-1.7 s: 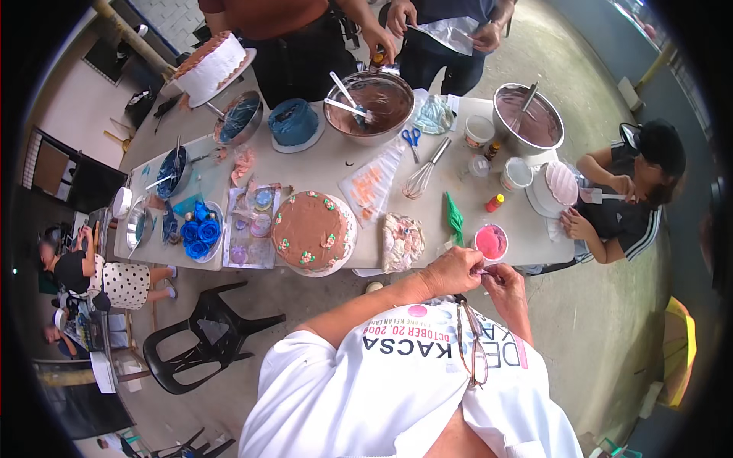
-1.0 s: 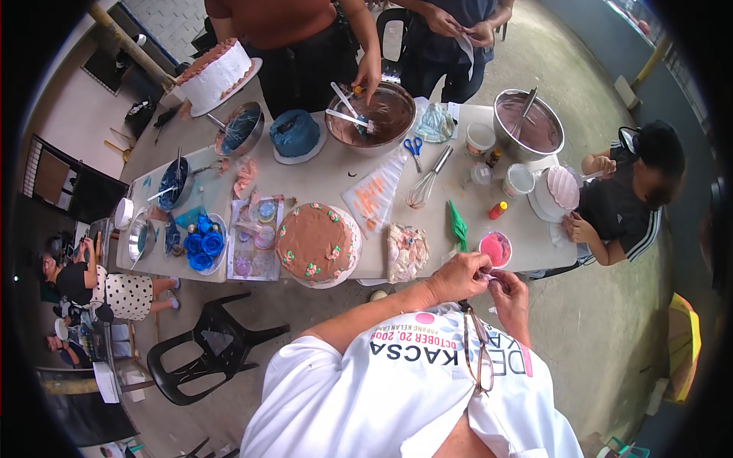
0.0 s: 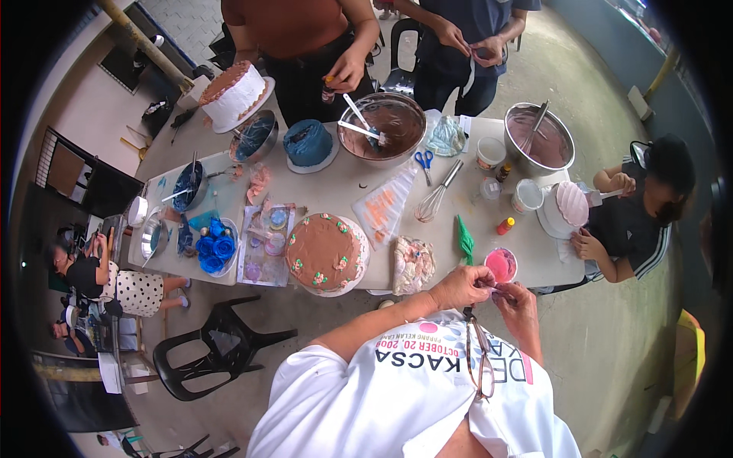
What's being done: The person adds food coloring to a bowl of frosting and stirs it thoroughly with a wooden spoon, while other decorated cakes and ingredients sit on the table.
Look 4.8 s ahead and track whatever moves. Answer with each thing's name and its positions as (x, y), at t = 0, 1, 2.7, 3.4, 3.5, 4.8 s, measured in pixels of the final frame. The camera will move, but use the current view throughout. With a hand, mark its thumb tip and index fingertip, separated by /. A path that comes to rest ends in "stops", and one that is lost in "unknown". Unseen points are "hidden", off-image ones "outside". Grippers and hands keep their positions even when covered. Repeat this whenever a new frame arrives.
white spatula with brown frosting: (362, 131) (362, 131) (362, 131) (355, 124) (357, 122) (408, 116)
white spatula with blue frosting: (360, 116) (360, 116) (360, 116) (356, 109) (355, 110) (408, 117)
small clear piping bag with pink frosting: (493, 290) (502, 265) (520, 256) stops
left hand: (489, 292)/(491, 285) (448, 284)/(450, 272) (280, 241)/(277, 225) (278, 276)/(274, 262) (279, 276)/(275, 263) (400, 173)/(405, 164)
right hand: (498, 298)/(498, 289) (499, 277)/(499, 268) (359, 188)/(359, 183) (360, 137)/(373, 123) (362, 135)/(373, 123) (432, 132)/(438, 130)

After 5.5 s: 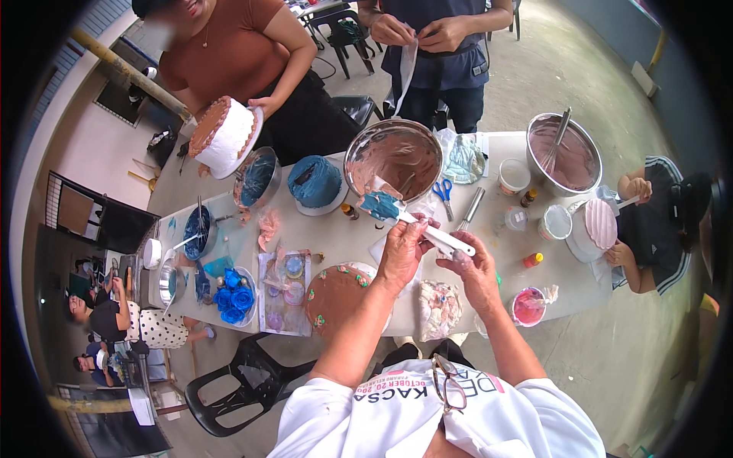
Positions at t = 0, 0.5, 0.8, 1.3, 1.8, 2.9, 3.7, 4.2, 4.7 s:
white spatula with brown frosting: (410, 215) (409, 219) (389, 261) (380, 267) (382, 279) (385, 279) (399, 277) (437, 267) (502, 276)
white spatula with blue frosting: (410, 220) (415, 238) (446, 241) (472, 215) (463, 226) (475, 218) (478, 235) stops
left hand: (420, 222)/(424, 217) (425, 254)/(427, 248) (398, 278)/(401, 274) (394, 293)/(395, 284) (396, 302)/(398, 293) (402, 302)/(401, 291) (418, 297)/(416, 286) (455, 290)/(452, 277) (424, 284)/(420, 267)
right hand: (459, 250)/(458, 231) (433, 271)/(433, 248) (458, 266)/(455, 257) (480, 235)/(484, 229) (474, 238)/(478, 232) (492, 237)/(490, 229) (494, 250)/(492, 231) (451, 308)/(452, 296) (504, 298)/(498, 285)

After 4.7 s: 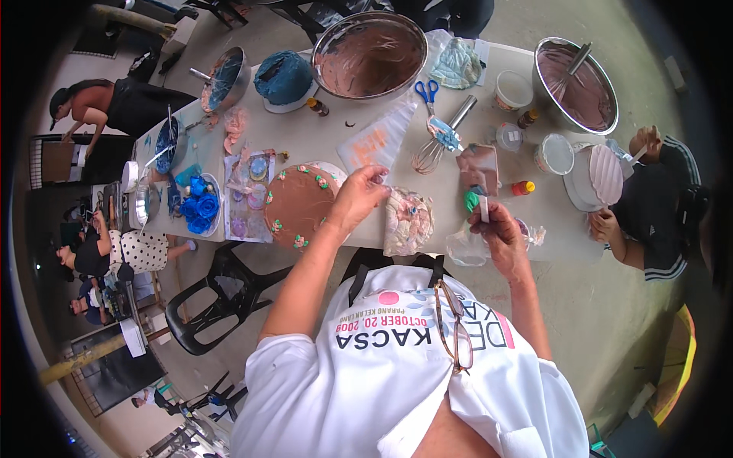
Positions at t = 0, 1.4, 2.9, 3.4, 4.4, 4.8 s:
steel bowl of chocolate frosting: (369, 56) (372, 59) (369, 78) stops
white spatula with brown frosting: (482, 197) (400, 67) (391, 89) (396, 86) (408, 105) (404, 92)
left hand: (392, 192)/(390, 172) (330, 70)/(337, 67) (329, 84)/(338, 67) (328, 86)/(337, 70) (334, 88)/(345, 72) (331, 91)/(342, 75)
right hand: (482, 224)/(477, 207) (413, 72)/(417, 75) (402, 83)/(400, 85) (403, 82)/(401, 84) (417, 106)/(419, 104) (416, 85)/(413, 86)

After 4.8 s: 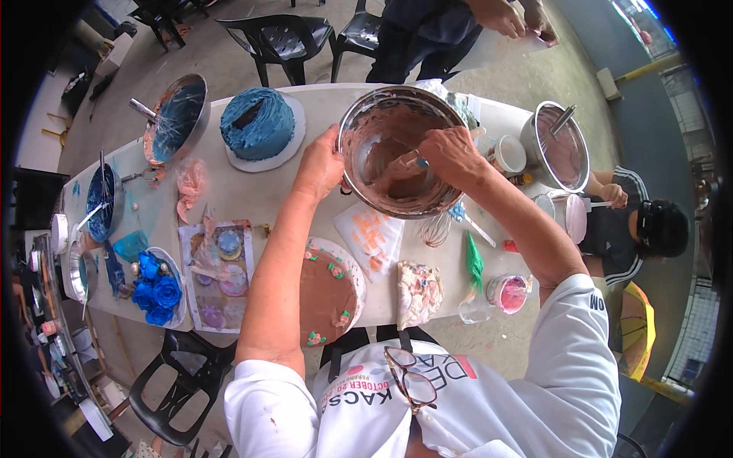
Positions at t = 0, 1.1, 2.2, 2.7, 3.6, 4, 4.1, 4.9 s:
steel bowl of chocolate frosting: (402, 151) (405, 151) (416, 161) stops
white spatula with brown frosting: (419, 161) (419, 152) (412, 137) (409, 145) (442, 174) (439, 181) (424, 188) (436, 162)
left hand: (337, 156)/(348, 135) (341, 152)/(348, 126) (349, 133)/(360, 118) (353, 132)/(362, 117) (357, 130)/(362, 113) (356, 131)/(360, 116) (351, 131)/(355, 116) (353, 145)/(364, 130)
right hand: (434, 156)/(430, 155) (434, 152)/(432, 154) (419, 144)/(404, 138) (419, 146)/(419, 149) (450, 170)/(449, 169) (448, 171)/(441, 173) (441, 178)/(432, 179) (443, 170)/(440, 167)

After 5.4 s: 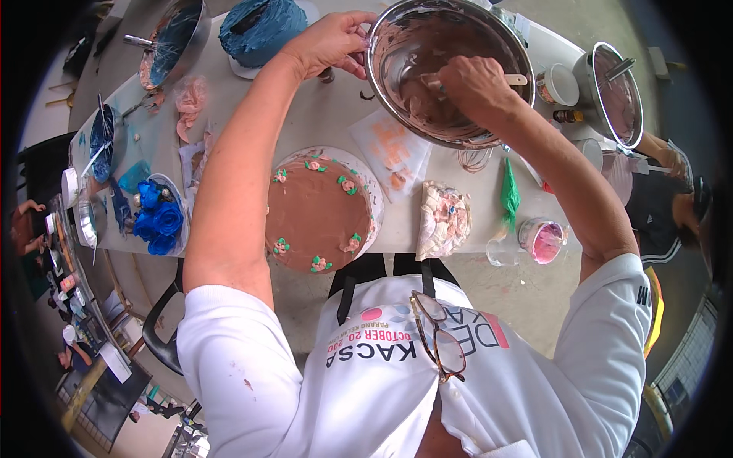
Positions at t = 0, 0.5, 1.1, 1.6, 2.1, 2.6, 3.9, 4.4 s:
white spatula with brown frosting: (454, 81) (434, 75) (460, 53) (474, 86) (484, 70) (470, 77) (520, 101) (520, 101)
left hand: (369, 43)/(385, 27) (364, 46)/(381, 25) (367, 45)/(386, 25) (367, 49)/(381, 28) (272, 63)/(267, 34) (329, 87)/(321, 61) (503, 257)/(492, 248) (535, 270)/(503, 249)
right hand: (456, 80)/(462, 83) (444, 69)/(435, 67) (466, 60)/(462, 60) (475, 90)/(482, 96) (486, 83)/(480, 78) (473, 80)/(472, 81) (463, 257)/(463, 234) (483, 253)/(489, 241)

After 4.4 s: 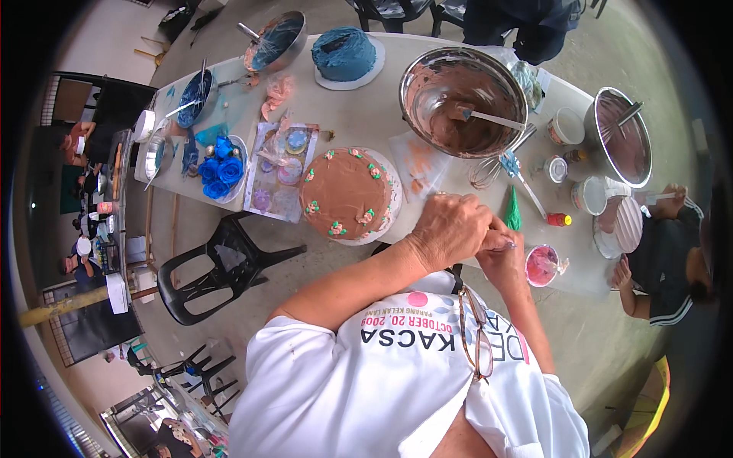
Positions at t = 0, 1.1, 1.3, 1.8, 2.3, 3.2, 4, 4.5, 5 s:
small brown food coloring bottle: hidden (459, 132) (464, 118) stops
gold bottle cap: hidden (447, 117) (409, 82) (366, 97) (357, 101) (356, 103) (354, 105) stops
left hand: (506, 247)/(480, 227) (451, 121)/(441, 109) (411, 88)/(410, 71) (370, 100)/(367, 86) (361, 105)/(358, 89) (359, 107)/(356, 91) (357, 109)/(354, 95) stops
right hand: (472, 247)/(478, 237) (462, 148)/(461, 116) (465, 128)/(460, 97) (465, 123)/(457, 96) (465, 121)/(457, 95) (464, 119)/(455, 96) (471, 121)/(457, 95) stops

